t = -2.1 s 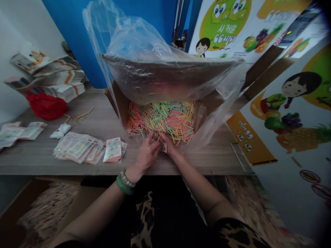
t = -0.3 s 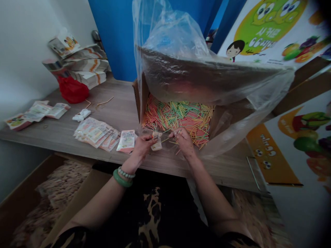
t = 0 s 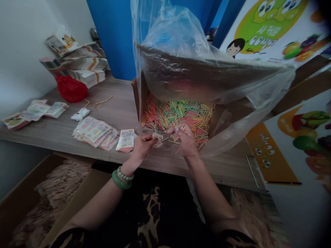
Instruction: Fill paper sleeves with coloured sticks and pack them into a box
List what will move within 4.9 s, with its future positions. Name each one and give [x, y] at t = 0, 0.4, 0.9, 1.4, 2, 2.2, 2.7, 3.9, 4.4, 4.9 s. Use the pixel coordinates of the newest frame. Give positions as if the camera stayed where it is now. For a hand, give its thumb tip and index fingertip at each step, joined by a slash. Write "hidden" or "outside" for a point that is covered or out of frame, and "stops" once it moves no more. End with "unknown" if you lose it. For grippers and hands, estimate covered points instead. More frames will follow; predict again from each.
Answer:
small printed sleeve: [157, 141] [159, 141] [162, 145] [157, 141] [122, 141] [80, 128] [78, 131] [84, 127] stops
small printed sleeve: [126, 139] [126, 139] [126, 139] [126, 139] [126, 139] [126, 139] [128, 138] [169, 156] [173, 169] [173, 169]
bunch of coloured sticks: [170, 135] [165, 132] [163, 136] hidden hidden hidden hidden hidden hidden hidden
left hand: [158, 139]/[155, 144] [163, 142]/[157, 146] [166, 141]/[164, 144] [160, 135]/[162, 135] [122, 132]/[124, 136] [97, 124]/[100, 122] [87, 125]/[88, 122] [169, 158]/[168, 162] [175, 163]/[176, 165] [174, 163]/[177, 165]
right hand: [176, 127]/[176, 129] [170, 123]/[168, 126] [161, 131]/[161, 135] [163, 134]/[160, 128] [140, 144]/[141, 146] [131, 140]/[135, 138] [137, 137]/[137, 136] [189, 142]/[183, 140] [191, 135]/[185, 133] [189, 127]/[186, 126]

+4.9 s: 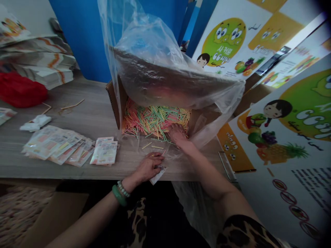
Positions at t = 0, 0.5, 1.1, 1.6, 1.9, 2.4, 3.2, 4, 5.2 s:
small printed sleeve: [158, 175] [154, 175] [155, 156] [140, 155] [135, 152] [137, 151] [134, 154] hidden [41, 141]
small printed sleeve: [104, 150] [104, 150] [104, 150] [104, 150] [104, 150] [104, 150] [104, 150] [104, 151] [143, 161]
bunch of coloured sticks: [170, 128] [172, 125] [151, 145] [150, 147] [150, 144] [140, 146] hidden hidden hidden
left hand: [159, 169]/[162, 170] [154, 169]/[156, 172] [152, 157]/[154, 158] [143, 152]/[141, 155] [139, 153]/[133, 159] [140, 155]/[133, 160] [136, 151]/[140, 149] unknown
right hand: [171, 131]/[168, 130] [170, 128]/[167, 128] [147, 151]/[147, 149] [149, 149]/[148, 149] [151, 143]/[151, 144] [141, 139]/[142, 140] [141, 149]/[143, 153] [107, 152]/[111, 147] [185, 142]/[181, 139]

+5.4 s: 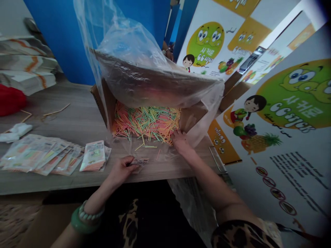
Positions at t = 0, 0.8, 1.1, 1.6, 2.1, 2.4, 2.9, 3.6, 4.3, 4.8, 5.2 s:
small printed sleeve: [138, 164] [133, 159] [148, 158] [146, 158] [130, 150] [131, 152] [130, 159] [132, 160] [138, 141] [96, 157] [24, 152]
bunch of coloured sticks: [173, 137] [140, 147] [146, 143] [143, 144] [145, 143] [142, 145] [139, 142] [132, 148] hidden hidden hidden
left hand: [139, 166]/[136, 169] [132, 163]/[134, 167] [142, 155]/[147, 156] [139, 157]/[149, 154] [134, 150]/[133, 148] [133, 148]/[134, 150] [132, 154]/[129, 159] [135, 156]/[132, 160] [137, 136]/[142, 135] [92, 149]/[92, 158] [49, 144]/[42, 140]
right hand: [174, 138]/[171, 134] [140, 146]/[140, 148] [138, 147]/[139, 146] [139, 146]/[141, 148] [142, 145]/[142, 143] [141, 148]/[138, 149] [142, 133]/[141, 135] [135, 138]/[133, 143] [145, 136]/[145, 137] [117, 162]/[118, 162] [99, 156]/[103, 152]

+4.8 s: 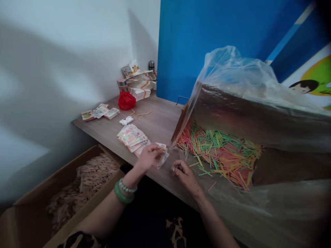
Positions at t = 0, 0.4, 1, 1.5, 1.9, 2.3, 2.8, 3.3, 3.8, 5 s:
small printed sleeve: [161, 156] [127, 132] stops
small printed sleeve: [157, 153] [157, 153] [163, 156] [199, 187] [197, 187] [197, 186] [198, 183] [198, 183] [200, 186] hidden
left hand: [164, 149]/[160, 155] [139, 133]/[136, 129] [157, 155]/[155, 150] [195, 184]/[197, 188] [191, 184]/[199, 187] [191, 181]/[198, 185] [193, 177]/[196, 182] [194, 178]/[197, 183] [193, 182]/[198, 186] unknown
right hand: [174, 169]/[173, 169] [159, 154]/[162, 153] [168, 156]/[168, 158] [211, 185]/[205, 181] [216, 183]/[209, 180] [216, 187]/[209, 187] [237, 183]/[230, 178] [243, 181]/[242, 176] [248, 176]/[248, 173] unknown

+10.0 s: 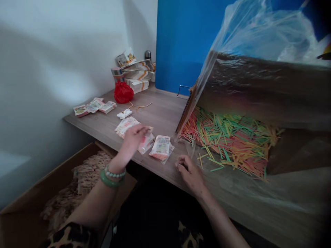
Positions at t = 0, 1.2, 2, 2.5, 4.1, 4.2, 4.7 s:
small printed sleeve: [144, 136] hidden [127, 126] stops
small printed sleeve: [161, 147] [173, 146] [200, 176] [196, 151] [208, 177] [208, 176] [203, 175]
left hand: [149, 129]/[151, 131] [141, 129]/[138, 120] [195, 173]/[198, 176] [192, 147]/[194, 152] [204, 177]/[205, 180] [205, 177]/[205, 179] [200, 176]/[203, 178]
right hand: [176, 163]/[175, 161] [176, 149]/[171, 145] [230, 165]/[225, 166] [234, 174]/[226, 176] unknown

